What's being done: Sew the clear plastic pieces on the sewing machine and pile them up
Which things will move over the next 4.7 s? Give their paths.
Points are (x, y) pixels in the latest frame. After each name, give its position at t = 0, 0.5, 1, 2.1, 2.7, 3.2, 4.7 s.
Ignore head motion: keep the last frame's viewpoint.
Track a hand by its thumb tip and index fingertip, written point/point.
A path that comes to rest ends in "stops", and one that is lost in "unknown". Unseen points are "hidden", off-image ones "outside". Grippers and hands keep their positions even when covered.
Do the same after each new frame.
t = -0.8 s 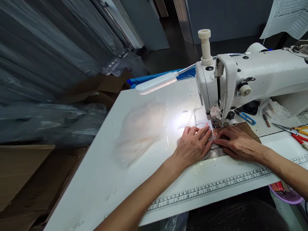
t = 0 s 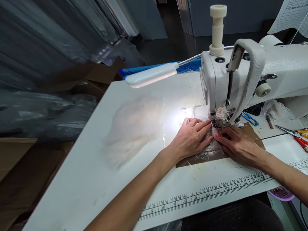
clear plastic piece: (212, 133) (212, 133) (211, 132) (213, 138) (214, 139) (212, 135) (203, 120)
left hand: (212, 136)/(213, 126) (212, 136)/(214, 126) (213, 136)/(214, 125) (212, 143)/(214, 142) (213, 144)/(213, 144) (211, 145)/(212, 144) (214, 136)/(211, 129)

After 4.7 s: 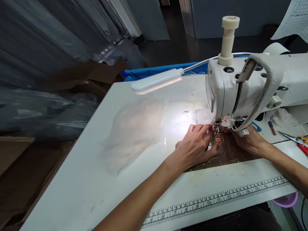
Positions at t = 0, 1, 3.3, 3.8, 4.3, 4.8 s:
clear plastic piece: (206, 125) (204, 119) hidden hidden hidden hidden
clear plastic piece: hidden hidden (176, 141) (203, 161) (199, 163) (214, 189)
left hand: (216, 142)/(213, 133) (207, 131)/(212, 117) (167, 143)/(169, 148) (183, 152)/(189, 144) (176, 158)/(174, 164) (209, 184)/(229, 161)

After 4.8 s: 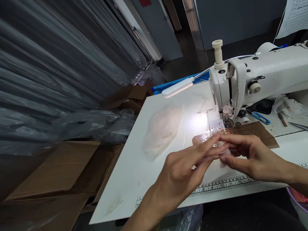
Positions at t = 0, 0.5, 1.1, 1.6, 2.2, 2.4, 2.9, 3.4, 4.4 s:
clear plastic piece: (218, 157) (219, 179) (210, 135) (222, 138) (220, 141) (216, 142) (219, 132) (219, 129) (221, 132)
left hand: (214, 155)/(225, 133) (207, 154)/(205, 134) (196, 128)/(198, 120) (223, 133)/(224, 135) (218, 128)/(217, 135) (221, 123)/(219, 125) (222, 148)/(224, 143) (216, 131)/(214, 137) (222, 143)/(228, 143)
right hand: (219, 163)/(206, 140) (238, 204)/(251, 199) (232, 129)/(233, 126) (233, 128)/(231, 130) (227, 139)/(231, 146) (227, 138)/(226, 136) (229, 134)/(223, 131) (234, 140)/(223, 139) (231, 136)/(221, 131)

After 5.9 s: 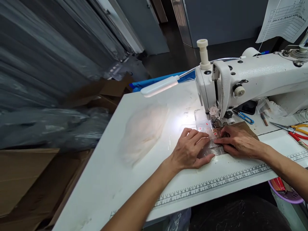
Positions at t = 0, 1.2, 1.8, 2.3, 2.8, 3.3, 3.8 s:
clear plastic piece: (209, 141) (210, 139) (210, 133) (210, 133) (209, 132) (210, 134) (210, 136)
left hand: (215, 153)/(211, 141) (213, 141)/(211, 132) (210, 134)/(207, 130) (210, 134)/(209, 129) (211, 134)/(212, 126) (212, 143)/(212, 143) (211, 147)/(213, 144)
right hand: (223, 144)/(213, 142) (223, 144)/(213, 142) (221, 139)/(211, 136) (220, 138)/(211, 135) stops

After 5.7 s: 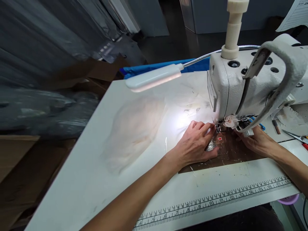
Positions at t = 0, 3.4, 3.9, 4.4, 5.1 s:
clear plastic piece: hidden (130, 135) (205, 160) (207, 155) (205, 163)
left hand: (218, 145)/(213, 137) (129, 131)/(135, 134) (213, 178)/(221, 164) (198, 148)/(196, 149) (203, 157)/(193, 152)

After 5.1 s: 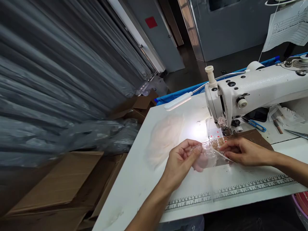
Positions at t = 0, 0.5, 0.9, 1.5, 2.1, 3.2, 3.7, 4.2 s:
clear plastic piece: (210, 156) (211, 153) (213, 144) (220, 141) (220, 142) (222, 148) (220, 142) (220, 144)
left hand: (204, 147)/(201, 148) (203, 135)/(200, 138) (204, 123)/(206, 126) (224, 152)/(225, 138) (223, 156)/(226, 142) (222, 147)/(226, 140) (221, 147)/(222, 149) (220, 146)/(222, 149)
right hand: (224, 152)/(218, 154) (222, 155)/(220, 152) (226, 140)/(228, 143) (226, 136)/(228, 138) (226, 140)/(226, 139) (227, 145)/(223, 144) (227, 142)/(220, 141) (227, 144)/(220, 141)

